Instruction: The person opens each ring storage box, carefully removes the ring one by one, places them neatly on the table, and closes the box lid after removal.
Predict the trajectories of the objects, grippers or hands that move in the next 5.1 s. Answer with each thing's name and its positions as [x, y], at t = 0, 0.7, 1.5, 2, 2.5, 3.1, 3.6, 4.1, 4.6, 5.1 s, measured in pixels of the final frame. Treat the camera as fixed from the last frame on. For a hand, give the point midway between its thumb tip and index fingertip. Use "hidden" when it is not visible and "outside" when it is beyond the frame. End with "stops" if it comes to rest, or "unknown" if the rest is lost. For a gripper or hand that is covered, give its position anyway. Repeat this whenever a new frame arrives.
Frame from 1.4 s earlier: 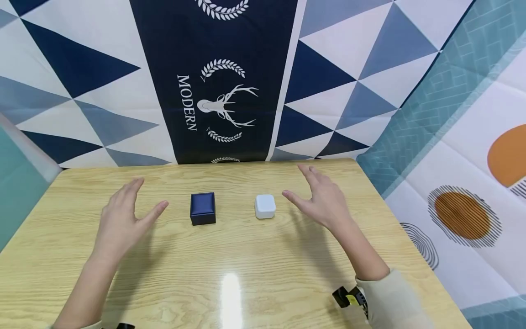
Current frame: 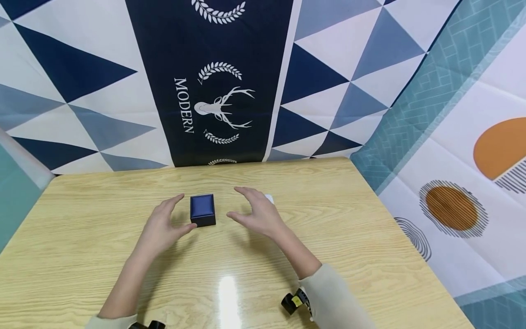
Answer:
right hand: [240, 201] [227, 205] [219, 206] [221, 207] [218, 207] stops

